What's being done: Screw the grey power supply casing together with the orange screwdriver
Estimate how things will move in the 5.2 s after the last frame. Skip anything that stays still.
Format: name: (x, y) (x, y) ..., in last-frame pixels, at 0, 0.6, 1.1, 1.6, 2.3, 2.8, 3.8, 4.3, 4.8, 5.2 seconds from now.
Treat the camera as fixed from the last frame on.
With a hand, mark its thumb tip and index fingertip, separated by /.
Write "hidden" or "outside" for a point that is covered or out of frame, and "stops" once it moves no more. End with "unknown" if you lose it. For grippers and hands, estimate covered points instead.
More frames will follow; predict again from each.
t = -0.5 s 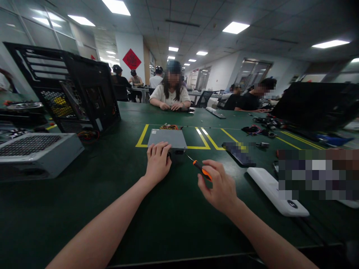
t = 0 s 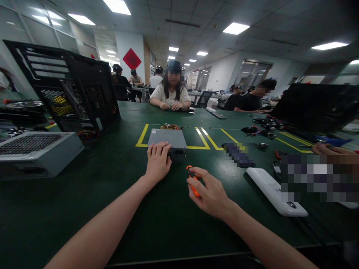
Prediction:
orange and black screwdriver: (192, 178) (190, 179) (193, 176) (194, 174) (197, 175) (195, 175) (199, 175) stops
right hand: (193, 186)/(189, 181) (186, 191)/(185, 179) (189, 186)/(188, 178) (191, 185)/(191, 176) (192, 183)/(192, 178) (192, 186)/(189, 179) (196, 180)/(198, 174) (196, 181)/(195, 180) (196, 181)/(194, 178) (197, 180)/(195, 175)

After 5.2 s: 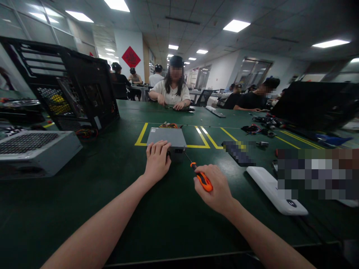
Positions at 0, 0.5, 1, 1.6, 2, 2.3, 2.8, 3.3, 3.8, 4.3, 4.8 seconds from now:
right hand: (197, 179)/(195, 174) (195, 181)/(194, 177) (192, 181)/(191, 179) (190, 182)/(190, 177) (192, 182)/(190, 179) (195, 177)/(194, 171) (194, 179)/(193, 174) (192, 181)/(192, 177) (193, 181)/(193, 179) (193, 182)/(191, 176) (193, 181)/(192, 173)

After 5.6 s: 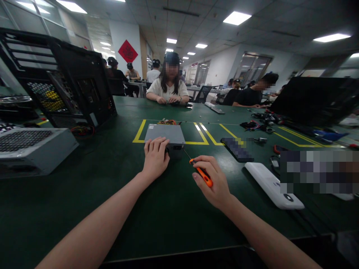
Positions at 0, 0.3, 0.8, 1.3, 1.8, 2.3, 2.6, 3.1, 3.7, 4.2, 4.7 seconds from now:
orange and black screwdriver: (199, 170) (197, 172) (195, 173) (195, 172) (196, 172) (194, 174) (194, 174) (191, 177) (194, 174) (197, 174) (187, 174)
left hand: (166, 153)/(169, 142) (166, 153)/(170, 142) (166, 153)/(170, 142) (166, 153)/(170, 142) (166, 153)/(170, 142) (166, 153)/(170, 142) (166, 153)/(170, 141) (166, 153)/(169, 141) (178, 164)/(183, 154) (178, 165)/(184, 150) (178, 166)/(184, 154)
right hand: (195, 175)/(194, 169) (193, 179)/(192, 177) (191, 179)/(190, 175) (190, 179)/(190, 171) (191, 179)/(191, 170) (189, 183)/(190, 178) (189, 179)/(188, 178) (189, 183)/(184, 181) (189, 180)/(188, 176) (192, 178)/(189, 177) (184, 179)/(180, 178)

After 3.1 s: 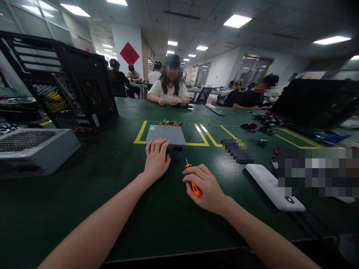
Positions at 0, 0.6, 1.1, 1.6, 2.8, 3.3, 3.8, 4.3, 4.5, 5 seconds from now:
orange and black screwdriver: (192, 178) (194, 175) (197, 175) (187, 174) (185, 175) (186, 174) (187, 171) (187, 169) (187, 172) (187, 166)
left hand: (167, 154)/(170, 143) (179, 165)/(184, 155) (179, 166)/(185, 151) (179, 167)/(184, 155) (176, 165)/(180, 160) (172, 157)/(176, 153) (171, 155)/(175, 153) (172, 155)/(175, 153) (172, 154)/(175, 152) (175, 153)/(176, 152)
right hand: (190, 184)/(185, 182) (189, 181)/(189, 177) (193, 179)/(190, 178) (184, 180)/(181, 179) (185, 181)/(180, 176) (185, 181)/(181, 177) (187, 178)/(183, 172) (185, 178)/(181, 169) (184, 179)/(182, 174) (181, 171)/(180, 166)

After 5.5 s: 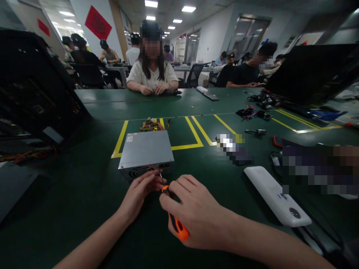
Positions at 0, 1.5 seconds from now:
orange and black screwdriver: (172, 208) (160, 144)
grey power supply with cables: (147, 155) (123, 172)
left hand: (156, 176)/(161, 171) (112, 218)/(125, 202)
right hand: (168, 219)/(161, 205) (150, 144)/(156, 141)

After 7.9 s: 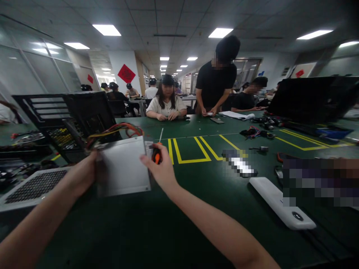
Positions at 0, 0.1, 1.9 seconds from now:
orange and black screwdriver: (158, 153) (177, 147) (205, 164)
grey power supply with cables: (123, 167) (150, 158) (176, 159)
right hand: (142, 160)/(152, 147) (167, 147)/(172, 143) (203, 168)/(200, 165)

